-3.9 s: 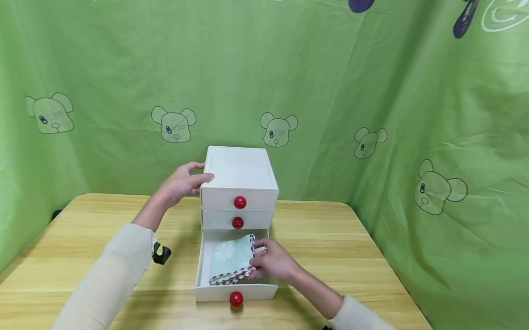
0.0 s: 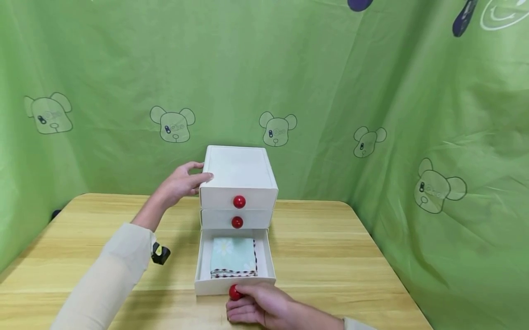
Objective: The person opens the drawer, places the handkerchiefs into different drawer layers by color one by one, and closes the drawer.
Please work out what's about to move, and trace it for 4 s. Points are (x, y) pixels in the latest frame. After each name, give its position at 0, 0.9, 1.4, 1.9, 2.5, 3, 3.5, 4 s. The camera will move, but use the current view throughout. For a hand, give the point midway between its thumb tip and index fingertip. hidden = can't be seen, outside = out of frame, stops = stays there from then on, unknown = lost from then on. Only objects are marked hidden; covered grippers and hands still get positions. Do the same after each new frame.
white drawer with red knob: (236, 280) (234, 254) (236, 242) (235, 237) stops
right hand: (246, 291) (246, 259) (248, 244) (248, 239) (248, 238) (248, 237) (248, 237) (251, 242)

